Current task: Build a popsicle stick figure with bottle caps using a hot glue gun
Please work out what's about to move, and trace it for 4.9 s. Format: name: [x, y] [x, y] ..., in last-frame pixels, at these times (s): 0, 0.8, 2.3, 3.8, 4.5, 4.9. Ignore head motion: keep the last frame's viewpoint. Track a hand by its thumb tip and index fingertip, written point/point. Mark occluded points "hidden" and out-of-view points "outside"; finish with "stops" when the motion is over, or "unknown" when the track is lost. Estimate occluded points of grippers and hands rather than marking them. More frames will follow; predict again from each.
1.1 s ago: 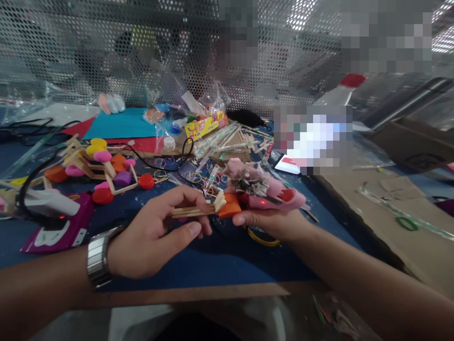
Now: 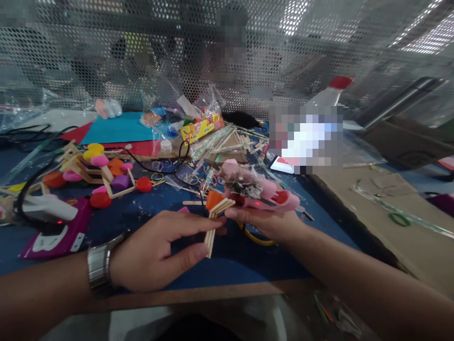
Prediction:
pink hot glue gun: [257, 189] [256, 177] [259, 195] [253, 199] [250, 171] [245, 184]
L-shaped wooden stick piece: [213, 218] [213, 215] [201, 217] [202, 219] [227, 199] [210, 210]
orange bottle cap: [214, 200] [213, 201] [216, 210] [217, 214] [234, 184] [218, 197]
orange bottle cap: hidden hidden [219, 219] [220, 225] [238, 184] [222, 198]
left hand: [210, 247]/[234, 222] [210, 248]/[226, 224] [202, 219]/[202, 215] [205, 222]/[206, 222] [203, 237]/[200, 209] [202, 236]/[216, 232]
right hand: [220, 212]/[217, 187] [225, 186]/[225, 190] [217, 229]/[216, 203] [212, 232]/[206, 202] [240, 182]/[228, 181] [224, 197]/[214, 190]

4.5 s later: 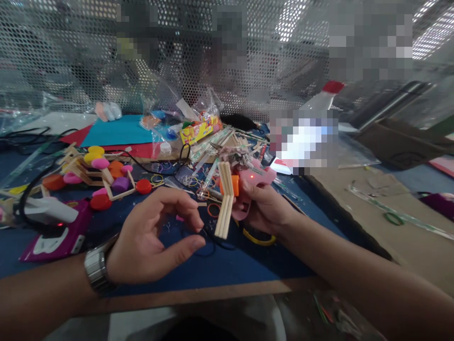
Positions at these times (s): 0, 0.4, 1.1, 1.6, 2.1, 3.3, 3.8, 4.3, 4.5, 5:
pink hot glue gun: [248, 172] [243, 185] [233, 194] [233, 193] [236, 193] [244, 185] [249, 184] stops
L-shaped wooden stick piece: [226, 200] [210, 211] [205, 219] [212, 210] [208, 214] [217, 226] stops
orange bottle cap: [233, 186] [218, 198] [200, 211] [202, 210] [200, 213] [205, 222] [204, 218] [202, 216] [201, 215] [201, 219]
orange bottle cap: [237, 186] [222, 199] [210, 212] [207, 219] [212, 211] hidden hidden hidden hidden hidden
left hand: [203, 238]/[200, 209] [202, 236]/[217, 232] [205, 233]/[219, 232] [216, 233]/[194, 194] [208, 223]/[202, 208] [214, 233]/[213, 217] [212, 230]/[208, 211] [208, 226]/[205, 209] [206, 223]/[205, 206] [212, 234]/[212, 211]
right hand: [238, 184]/[227, 182] [223, 198]/[214, 192] [211, 232]/[203, 207] [209, 227]/[203, 211] [211, 219]/[202, 204] [214, 202]/[217, 203] [224, 202]/[223, 206] [225, 203]/[222, 207] stops

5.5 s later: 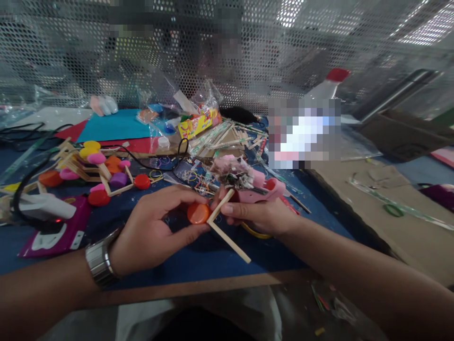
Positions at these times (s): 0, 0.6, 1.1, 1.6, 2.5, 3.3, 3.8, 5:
pink hot glue gun: [248, 182] [253, 181] [255, 180] [257, 174] [236, 176] [245, 190] [246, 192] [241, 196]
L-shaped wooden stick piece: [213, 221] [211, 216] [211, 214] [222, 214] [214, 204] hidden hidden hidden
orange bottle cap: [198, 213] [195, 208] [193, 206] [190, 199] [189, 198] [198, 214] [198, 211] [195, 214]
orange bottle cap: hidden [202, 212] [201, 207] [198, 202] [198, 200] [208, 219] [214, 219] [209, 218]
left hand: [207, 223]/[207, 206] [205, 217]/[202, 201] [202, 216]/[199, 199] [200, 209]/[196, 190] [199, 207]/[196, 188] [215, 232]/[198, 206] [210, 226]/[202, 203] [211, 226]/[213, 217]
right hand: [218, 211]/[216, 204] [223, 210]/[219, 207] [226, 208]/[223, 209] [232, 200]/[228, 201] [211, 201]/[216, 189] [210, 231]/[221, 212] [212, 231]/[222, 216] [210, 234]/[217, 220]

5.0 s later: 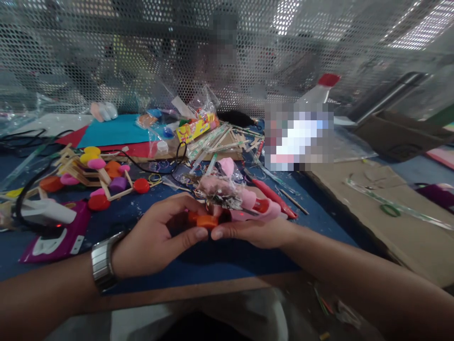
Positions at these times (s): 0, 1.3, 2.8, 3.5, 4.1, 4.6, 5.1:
pink hot glue gun: [238, 199] [239, 204] [240, 208] [240, 207] [247, 203] stops
orange bottle cap: [207, 222] [210, 228] [212, 236] [211, 236] [211, 231] stops
left hand: [209, 229]/[211, 220] [218, 228]/[212, 242] [220, 242]/[222, 251] [219, 240]/[220, 249] [217, 234]/[213, 248] [216, 231]/[212, 242] [215, 227]/[213, 239]
right hand: [208, 237]/[215, 223] [212, 244]/[223, 226] [215, 261]/[222, 237] [216, 263]/[221, 240] [220, 249]/[219, 233] [221, 233]/[213, 230] [214, 227]/[219, 229]

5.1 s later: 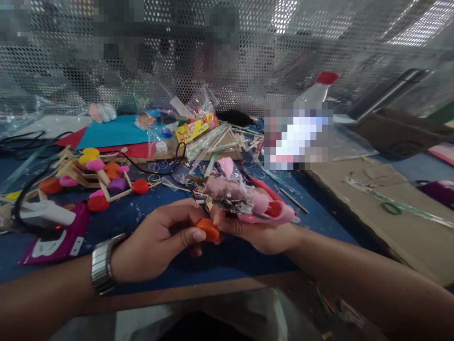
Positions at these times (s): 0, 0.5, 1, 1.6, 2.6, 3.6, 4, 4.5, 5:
pink hot glue gun: [247, 201] [245, 194] [245, 188] [242, 200] [237, 203] [237, 192] [238, 190] [233, 196] [233, 196]
orange bottle cap: [208, 229] [209, 230] [207, 229] [206, 227] [207, 229] [205, 223] [203, 222] [204, 224] [200, 217]
left hand: [214, 228]/[212, 240] [216, 233]/[212, 244] [212, 232]/[207, 239] [211, 228]/[204, 235] [211, 233]/[205, 238] [209, 228]/[207, 229] [206, 225]/[203, 231] [208, 228]/[205, 234] [203, 220]/[201, 230]
right hand: [212, 228]/[218, 229] [212, 216]/[219, 214] [214, 220]/[215, 213] [208, 227]/[211, 226] [210, 232]/[211, 224] [211, 212]/[218, 215] [216, 213]/[216, 216] [208, 222]/[217, 220] [212, 217]/[218, 220]

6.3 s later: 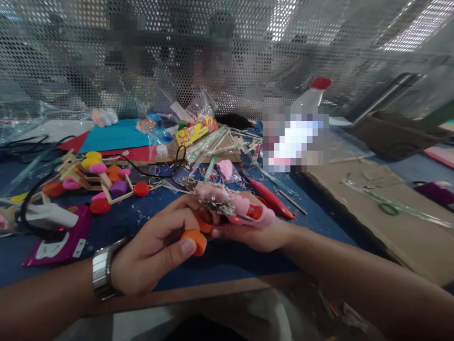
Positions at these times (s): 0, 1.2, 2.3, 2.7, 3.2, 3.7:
pink hot glue gun: [233, 206] [232, 201] [229, 215] [229, 206] [242, 196] [236, 204]
orange bottle cap: [205, 224] [207, 210] [200, 221] [201, 217] stops
orange bottle cap: [194, 242] [179, 226] [180, 229] [179, 225] stops
left hand: [200, 243]/[196, 254] [210, 224]/[202, 213] [215, 231]/[202, 228] [216, 222]/[209, 223] [209, 216]/[209, 218] [211, 218]/[207, 221]
right hand: [206, 237]/[219, 230] [207, 225]/[206, 214] [208, 238]/[207, 229] [206, 227]/[210, 226] [211, 216]/[211, 214] [207, 225]/[208, 224]

